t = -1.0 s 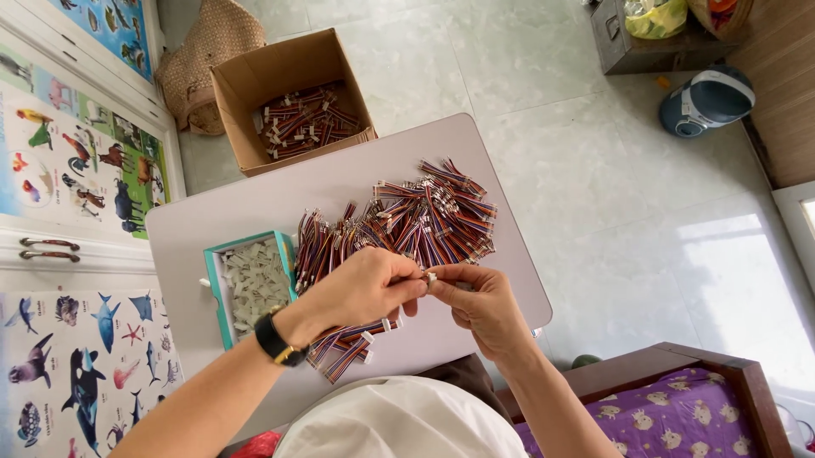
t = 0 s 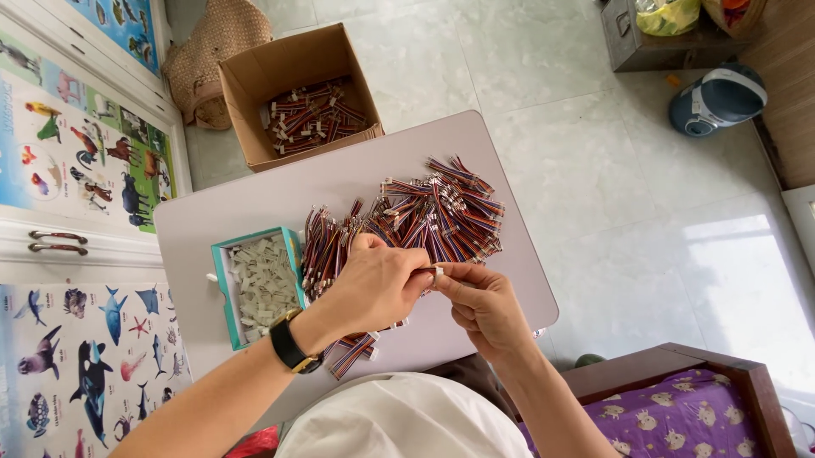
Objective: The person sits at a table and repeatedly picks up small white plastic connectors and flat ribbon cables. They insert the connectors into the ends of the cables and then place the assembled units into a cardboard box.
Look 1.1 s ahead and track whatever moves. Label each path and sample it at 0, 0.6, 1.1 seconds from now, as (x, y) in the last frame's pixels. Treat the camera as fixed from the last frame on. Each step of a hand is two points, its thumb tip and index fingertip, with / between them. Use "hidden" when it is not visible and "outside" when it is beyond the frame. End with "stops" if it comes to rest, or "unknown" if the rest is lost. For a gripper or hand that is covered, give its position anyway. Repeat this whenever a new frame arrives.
ribbon cable with white connector: (432, 272) (379, 329) (343, 340)
left hand: (429, 277)/(422, 279) (375, 329)/(363, 340) (327, 274)/(321, 280)
right hand: (439, 279)/(436, 267) (453, 273)/(436, 276) (437, 254)/(418, 264)

